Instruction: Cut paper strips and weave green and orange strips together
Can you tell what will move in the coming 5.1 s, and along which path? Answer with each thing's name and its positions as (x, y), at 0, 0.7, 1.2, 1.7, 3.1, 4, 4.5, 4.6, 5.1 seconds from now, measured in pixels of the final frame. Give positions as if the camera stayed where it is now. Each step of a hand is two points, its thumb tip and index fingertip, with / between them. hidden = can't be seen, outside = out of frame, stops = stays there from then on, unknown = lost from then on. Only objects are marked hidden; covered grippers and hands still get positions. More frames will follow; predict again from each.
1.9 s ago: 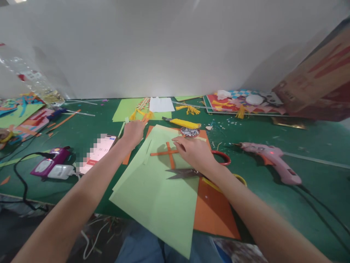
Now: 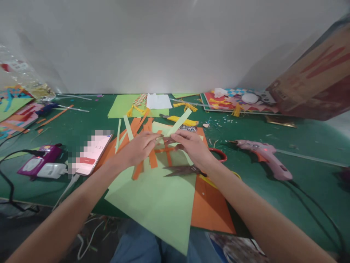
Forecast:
light green paper strip: (172, 131) (176, 131) (174, 135) (169, 138) (173, 136) (166, 142) stops
bunch of orange paper strips: (144, 152) (143, 135) stops
left hand: (154, 139)/(162, 136) (174, 137)/(168, 148) (171, 143)/(166, 155) (170, 134)/(179, 144) (176, 145)/(172, 148) (176, 145)/(170, 151) stops
right hand: (169, 134)/(170, 140) (172, 131)/(179, 139) (181, 124)/(184, 131) (179, 126)/(180, 131) (167, 134)/(173, 142) (170, 134)/(173, 139) unknown

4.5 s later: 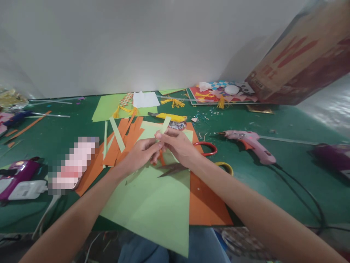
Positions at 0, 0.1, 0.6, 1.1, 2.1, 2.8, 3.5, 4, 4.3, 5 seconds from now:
light green paper strip: (153, 145) (155, 144) (155, 144) (156, 143) (157, 142) (157, 139) (156, 140) (156, 139) (160, 139) (159, 141)

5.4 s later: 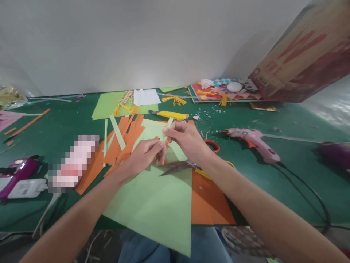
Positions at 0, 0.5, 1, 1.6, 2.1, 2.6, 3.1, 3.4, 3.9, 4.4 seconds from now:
light green paper strip: (163, 139) (160, 138) (161, 139) (160, 138) (160, 138) (161, 136) (163, 136) (164, 132) (164, 130) (167, 126)
right hand: (160, 128)/(171, 136) (157, 135)/(166, 141) (159, 131)/(168, 137) (158, 133)/(168, 141) (158, 132)/(169, 138) (157, 135)/(166, 141) (158, 132)/(167, 138) (157, 133)/(168, 140) (157, 133)/(166, 140) (159, 131)/(167, 137)

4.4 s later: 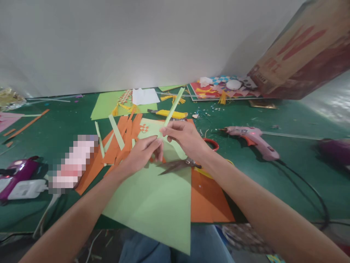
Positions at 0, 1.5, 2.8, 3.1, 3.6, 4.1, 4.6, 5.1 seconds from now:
light green paper strip: (166, 125) (170, 115) (169, 111) (174, 108) (174, 106) (179, 103) (175, 111) (180, 106)
left hand: (162, 138)/(160, 153) (162, 138)/(162, 149) (161, 138)/(163, 150) (163, 137)/(163, 149) (163, 138)/(164, 149) (162, 137)/(162, 148) (160, 134)/(167, 146) (161, 136)/(165, 148)

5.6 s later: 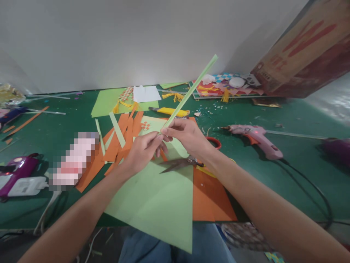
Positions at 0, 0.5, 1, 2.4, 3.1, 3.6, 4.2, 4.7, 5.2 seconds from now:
light green paper strip: (185, 99) (189, 97) (194, 92) (194, 88) (192, 84) (185, 87) (179, 88) (171, 95) (177, 93)

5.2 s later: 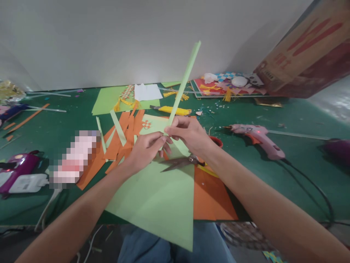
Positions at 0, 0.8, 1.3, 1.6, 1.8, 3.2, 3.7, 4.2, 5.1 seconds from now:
light green paper strip: (180, 91) (176, 100) (174, 109) (176, 110) (176, 111) (161, 136) (160, 139) (160, 139) (159, 145)
left hand: (167, 137)/(172, 146) (166, 135)/(171, 146) (166, 136)/(170, 146) (167, 139)/(168, 151) (167, 139)/(168, 152) (164, 137)/(165, 150) (164, 137)/(166, 148) (165, 137)/(165, 149) (167, 138)/(167, 152)

